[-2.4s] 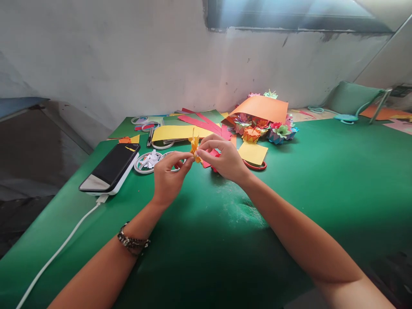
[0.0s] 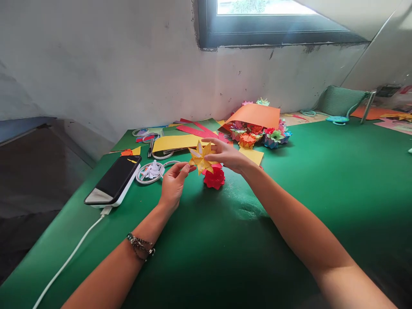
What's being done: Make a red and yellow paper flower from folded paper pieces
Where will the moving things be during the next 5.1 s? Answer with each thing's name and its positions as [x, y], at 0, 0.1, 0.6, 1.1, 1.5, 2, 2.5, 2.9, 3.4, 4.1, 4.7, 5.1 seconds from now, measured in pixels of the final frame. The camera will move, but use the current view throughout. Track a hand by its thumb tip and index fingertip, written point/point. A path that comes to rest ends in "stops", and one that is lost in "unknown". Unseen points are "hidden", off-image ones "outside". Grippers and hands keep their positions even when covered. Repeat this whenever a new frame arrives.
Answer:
yellow folded paper star flower: [201, 157] [203, 158] [208, 171] [205, 162] [194, 144] [193, 143] [191, 147] [195, 148] [196, 158] [203, 157] [195, 145] [188, 153]
left hand: [193, 164]/[189, 166] [193, 165]/[191, 167] [195, 167]/[193, 173] [197, 166]/[192, 173] [192, 164]/[188, 162] [191, 161]/[188, 166] [190, 163]/[189, 166] [192, 164]/[190, 168] [190, 167]/[189, 167] [197, 169]/[195, 172] [191, 163]/[190, 163] [192, 166]/[191, 166]
right hand: [204, 158]/[200, 141] [205, 160]/[200, 145] [208, 171]/[199, 161] [211, 150]/[207, 141] [193, 159]/[193, 160] [207, 148]/[200, 150] [188, 159]/[190, 162] [188, 162]/[189, 165] [202, 152]/[205, 136] [204, 158]/[203, 146] [189, 159]/[191, 164] [189, 161]/[192, 167]

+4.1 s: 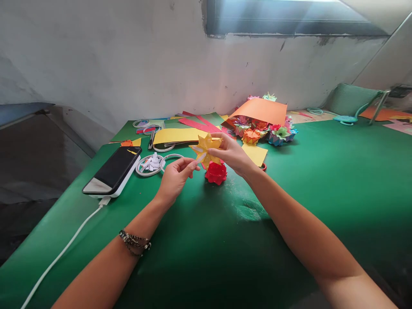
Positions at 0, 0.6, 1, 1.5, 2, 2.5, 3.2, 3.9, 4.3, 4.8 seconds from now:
yellow folded paper star flower: [207, 150] [199, 137] [191, 145] [193, 146] [195, 145] [196, 145] [200, 148] [196, 154] [194, 163] [197, 155]
white tape backing strip: hidden hidden hidden hidden hidden hidden [205, 147] [211, 140] [183, 142] hidden
left hand: [199, 162]/[197, 166] [193, 156]/[193, 156] [195, 159]/[194, 159] [194, 160]/[196, 160] [194, 160]/[196, 160] [195, 160]/[195, 159] [190, 160]/[190, 160] [186, 158]/[185, 159] [187, 158]/[186, 164] [186, 163]/[182, 166]
right hand: [207, 151]/[207, 139] [192, 152]/[194, 157] [192, 154]/[194, 160] [193, 153]/[196, 161] [196, 153]/[197, 160] [196, 156]/[197, 159] [207, 145]/[205, 150] [218, 136]/[218, 139] [178, 141]/[178, 145] unknown

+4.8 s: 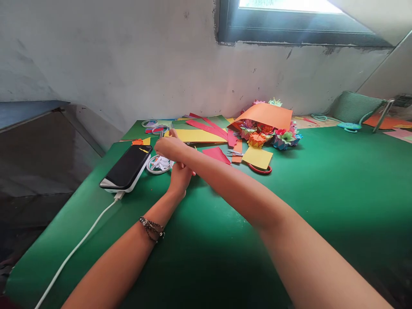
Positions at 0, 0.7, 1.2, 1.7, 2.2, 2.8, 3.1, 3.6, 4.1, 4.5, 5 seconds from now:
yellow folded paper star flower: [207, 156] [211, 145] [216, 154] [217, 157] [216, 156] [202, 140] [207, 138] [199, 147] [199, 146] [204, 149] [203, 147]
left hand: [196, 162]/[193, 166] [203, 157]/[199, 160] [206, 155]/[201, 159] [213, 164]/[207, 167] [209, 164]/[207, 168] [198, 153]/[193, 158] [202, 153]/[196, 158] stops

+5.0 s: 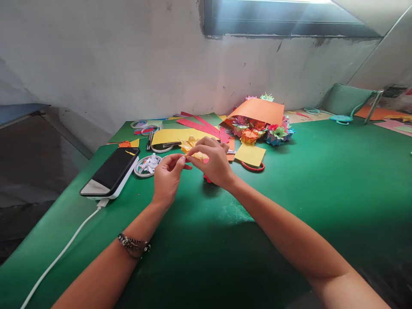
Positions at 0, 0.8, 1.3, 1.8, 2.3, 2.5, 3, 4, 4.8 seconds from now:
yellow folded paper star flower: [191, 147] [185, 141] [185, 139] [183, 139] [182, 142] [184, 142] [185, 142] [185, 138] [189, 141]
left hand: [186, 156]/[186, 157] [180, 157]/[179, 158] [183, 157]/[181, 158] [181, 154]/[182, 156] [178, 156]/[176, 158] [178, 157]/[175, 159] [180, 159]/[178, 159] [178, 155]/[176, 156] [190, 157]/[188, 158]
right hand: [186, 155]/[186, 158] [183, 160]/[178, 162] [184, 154]/[181, 156] [185, 155]/[179, 157] [192, 152]/[183, 159] [200, 145]/[191, 148] [196, 151]/[189, 149] [192, 151]/[207, 165] [187, 153]/[188, 157]

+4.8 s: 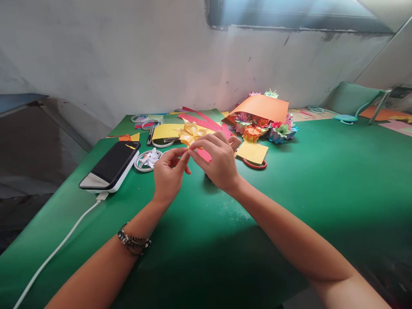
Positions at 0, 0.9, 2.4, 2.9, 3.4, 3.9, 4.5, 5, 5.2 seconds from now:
yellow folded paper star flower: [192, 135] [194, 135] [191, 145] [194, 146] [203, 147] [213, 155] [217, 159] [244, 142] [244, 142]
left hand: [193, 151]/[190, 152] [192, 154]/[193, 154] [189, 151]/[187, 154] [183, 161]/[180, 159] [190, 152]/[191, 155] [198, 157]/[198, 160] [203, 161]/[202, 162] [221, 185]/[210, 153] [223, 181]/[214, 151]
right hand: [189, 147]/[190, 151] [193, 146]/[193, 152] [190, 132]/[189, 138] [151, 153]/[145, 157] [181, 112]/[178, 108] [213, 155]/[209, 144] [218, 161]/[219, 158] [242, 144]/[243, 141] [242, 143]/[244, 141]

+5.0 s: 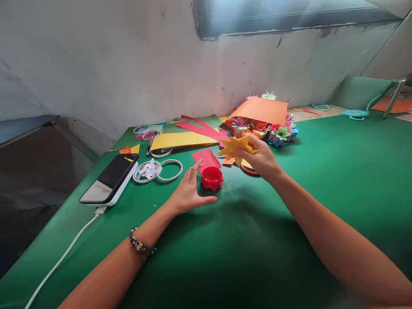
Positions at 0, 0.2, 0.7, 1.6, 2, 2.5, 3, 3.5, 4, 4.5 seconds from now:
yellow folded paper star flower: [236, 149] [236, 150] [225, 160] [216, 172] [220, 170] [220, 169] [220, 169] [217, 172] [215, 173] [214, 174]
red folded paper flower: [212, 179] [212, 176] [210, 180] [208, 186] [209, 182] [208, 181] [209, 183] [208, 187] [205, 185] [203, 185]
left hand: [216, 195]/[204, 161] [218, 190]/[209, 159] [215, 194]/[213, 167] [213, 196]/[204, 157] [211, 191]/[205, 161] [213, 188]/[209, 164] [212, 180]/[212, 168] [210, 175]/[211, 169] [204, 174]/[204, 163] [203, 174]/[202, 161]
right hand: [234, 151]/[236, 148] [234, 151]/[236, 148] [226, 164]/[229, 162] [219, 174]/[220, 175] [222, 174]/[223, 173] [222, 171]/[223, 174] [221, 172]/[222, 178] [220, 172]/[219, 177] [224, 172]/[208, 169] [226, 188]/[209, 157]

